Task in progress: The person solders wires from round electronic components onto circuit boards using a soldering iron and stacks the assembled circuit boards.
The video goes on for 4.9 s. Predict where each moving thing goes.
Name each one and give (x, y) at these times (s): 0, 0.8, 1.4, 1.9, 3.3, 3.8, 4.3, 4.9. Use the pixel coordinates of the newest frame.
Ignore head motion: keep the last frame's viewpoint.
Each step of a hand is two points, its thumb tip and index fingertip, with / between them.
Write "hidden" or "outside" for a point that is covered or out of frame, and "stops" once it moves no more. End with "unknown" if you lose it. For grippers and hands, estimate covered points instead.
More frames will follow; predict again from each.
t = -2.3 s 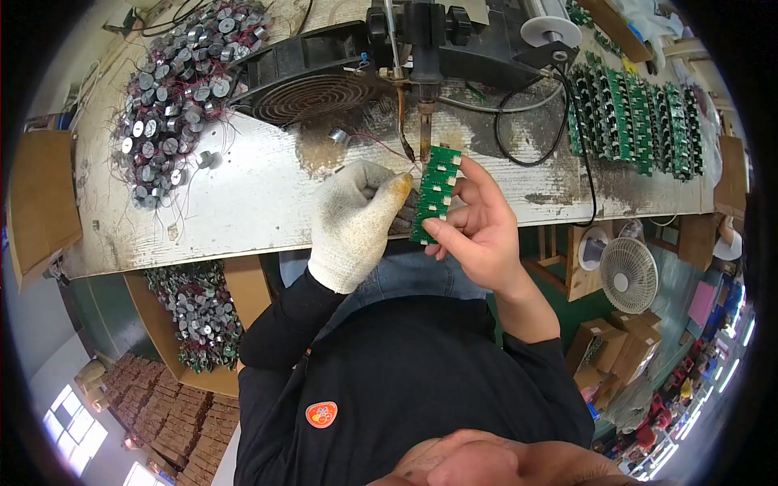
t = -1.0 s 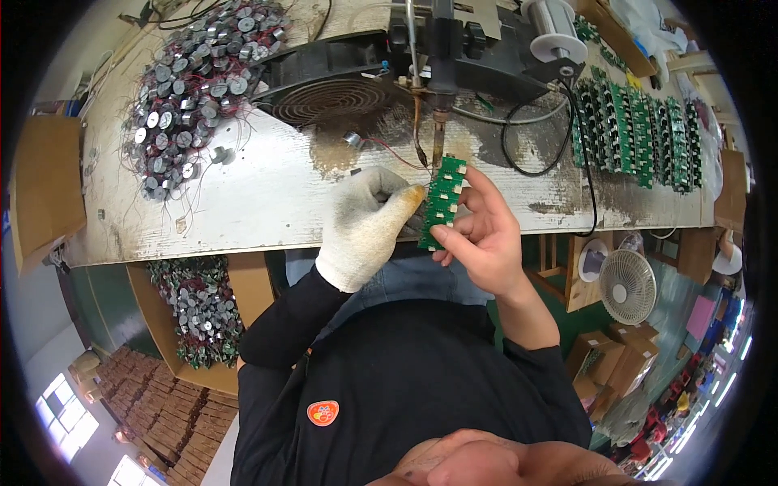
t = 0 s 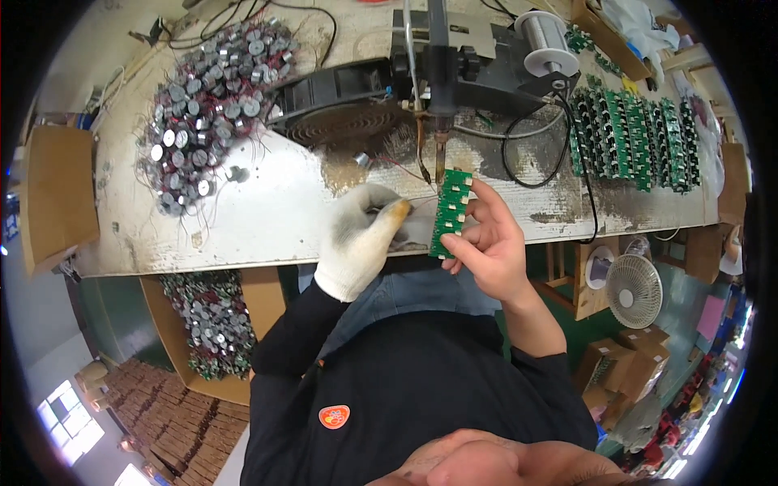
green circuit board strip: (451, 214) (460, 199) (466, 188) stops
left hand: (401, 207)/(401, 208) (248, 148)/(251, 128) (272, 170)/(268, 167) (231, 181)/(241, 166) (228, 204)/(217, 200) (225, 277)/(228, 257) (298, 198)/(297, 184) (331, 196)/(326, 180)

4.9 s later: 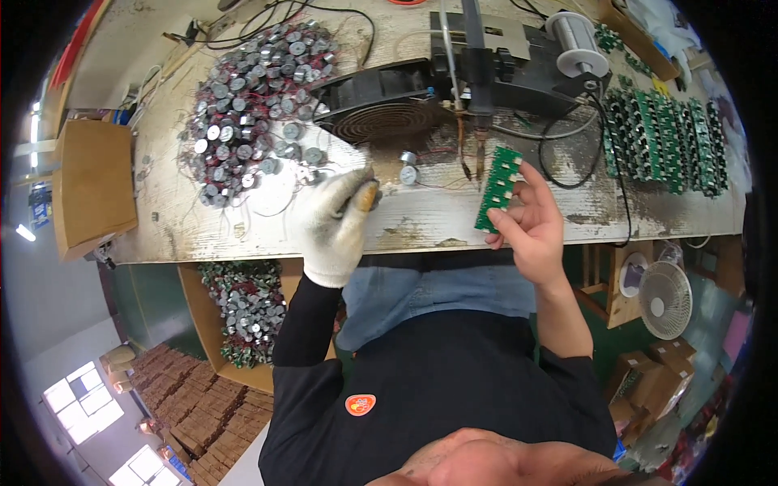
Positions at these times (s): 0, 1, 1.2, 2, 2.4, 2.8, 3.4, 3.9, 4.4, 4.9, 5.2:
round silver wired component: (314, 156) (314, 156) (314, 156) (314, 156) (314, 156) (314, 156) (314, 156) (314, 156) (312, 197) (344, 197) (363, 196)
round silver wired component: (311, 177) (311, 177) (311, 177) (311, 177) (311, 177) (311, 177) (311, 177) (311, 177) (299, 195) stops
left hand: (370, 190)/(366, 175) (456, 207)/(457, 212) (456, 206)/(457, 212) (458, 206)/(457, 212) (455, 201)/(455, 210) (457, 200)/(458, 209) (378, 206)/(359, 184) (310, 188)/(302, 181) (294, 212)/(288, 200) (343, 209)/(338, 195) (401, 213)/(405, 207)
right hand: (497, 215)/(515, 162) (485, 227)/(505, 163) (487, 225)/(506, 163) (483, 230)/(505, 165) (483, 230)/(505, 164) (483, 230)/(504, 167) (493, 214)/(515, 159) (492, 212)/(513, 158) (492, 212)/(513, 158) (491, 215)/(513, 159) (488, 217)/(509, 159)

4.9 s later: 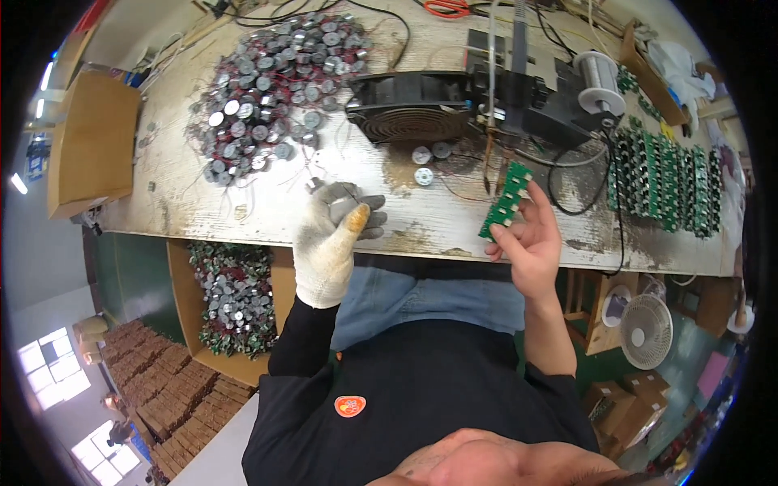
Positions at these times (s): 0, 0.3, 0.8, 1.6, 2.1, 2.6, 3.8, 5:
round silver wired component: (360, 192) (378, 195) (404, 195) hidden hidden hidden hidden hidden
left hand: (359, 204)/(352, 190) (414, 217)/(416, 212) (457, 218)/(458, 223) (468, 214)/(465, 215) stops

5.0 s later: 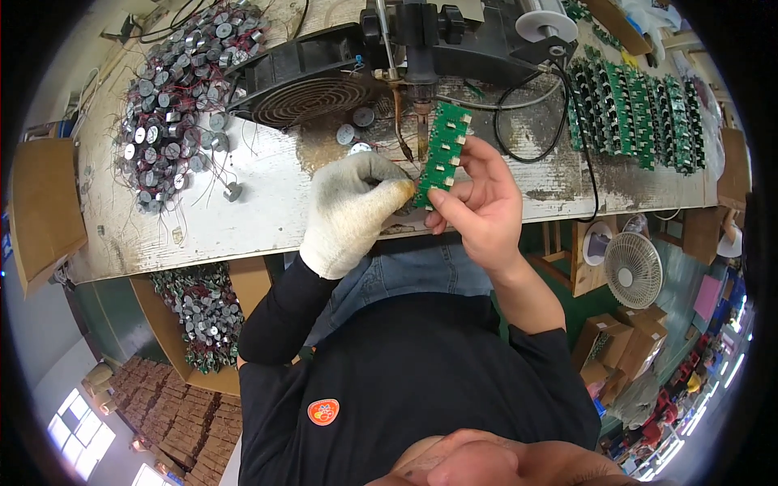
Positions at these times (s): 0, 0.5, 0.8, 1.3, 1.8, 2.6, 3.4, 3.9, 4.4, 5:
green circuit board strip: (442, 156) (443, 155) (444, 153) (445, 149) (460, 138) (458, 140) (445, 147) (450, 141) stops
round silver wired component: (232, 191) (232, 191) (232, 191) (232, 191) (231, 192) hidden (316, 171) (330, 172) hidden hidden
left hand: (405, 185)/(404, 186) (403, 182)/(404, 186) (405, 186)/(406, 192) (367, 192)/(356, 168) (249, 186)/(223, 192) (229, 185)/(221, 173) (382, 196)/(378, 188) (403, 185)/(402, 188) (405, 177)/(402, 181) (406, 184)/(404, 185)

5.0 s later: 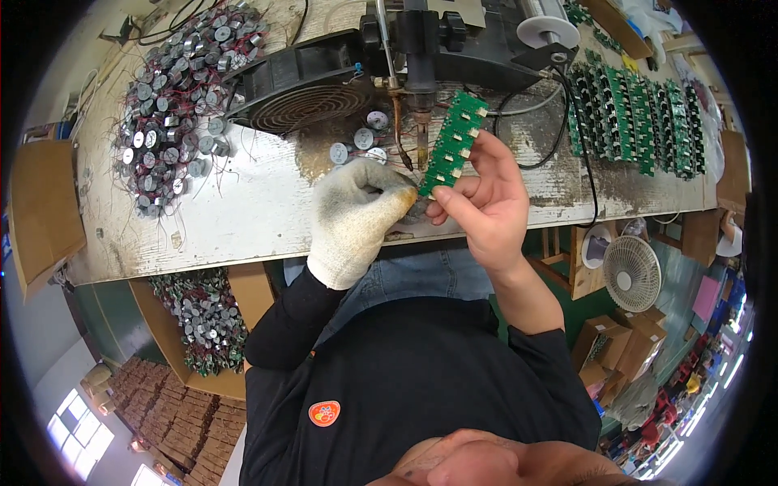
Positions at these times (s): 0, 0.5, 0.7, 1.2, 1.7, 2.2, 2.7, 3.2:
green circuit board strip: (453, 145) (453, 147) (453, 148) (453, 150) (463, 249) (349, 298) (190, 206) (186, 198)
round silver wired component: (377, 120) (377, 120) (377, 120) (377, 120) (402, 143) hidden hidden hidden
round silver wired component: (363, 139) (363, 139) (363, 139) (363, 139) (385, 159) hidden hidden hidden
round silver wired component: (376, 156) (376, 156) (376, 156) (376, 156) (402, 178) hidden hidden hidden
round silver wired component: (339, 153) (339, 153) (339, 153) (339, 153) (383, 187) hidden hidden hidden
left hand: (405, 192)/(404, 192) (406, 191)/(403, 192) (408, 189)/(404, 192) (408, 191)/(405, 194) (425, 252)/(434, 238) (374, 318)/(354, 296) (189, 218)/(210, 190) (174, 215)/(191, 185)

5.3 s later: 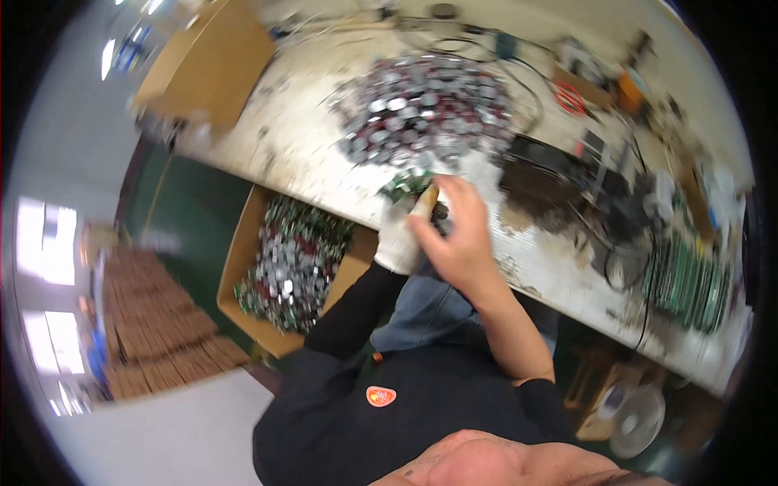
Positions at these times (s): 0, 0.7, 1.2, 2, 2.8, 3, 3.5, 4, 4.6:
green circuit board strip: (407, 186) (249, 304) hidden hidden hidden hidden hidden hidden hidden
round silver wired component: hidden hidden hidden hidden hidden hidden hidden (482, 215) (499, 231)
green circuit board strip: hidden hidden hidden hidden (684, 269) (690, 267) (652, 298) (605, 304) (565, 304)
left hand: (437, 202)/(435, 187) (269, 291)/(274, 299) (354, 188)/(344, 182) (352, 99)/(352, 89) (336, 79)/(348, 72) (364, 96)/(367, 91) (465, 205)/(464, 199) (505, 237)/(502, 234) (534, 255)/(528, 261)
right hand: (414, 223)/(443, 182) (460, 323)/(474, 330) (498, 323)/(505, 329) (508, 324)/(507, 329) (685, 291)/(692, 277) (691, 284)/(697, 272) (656, 308)/(664, 297) (605, 298)/(616, 285) (570, 298)/(575, 285)

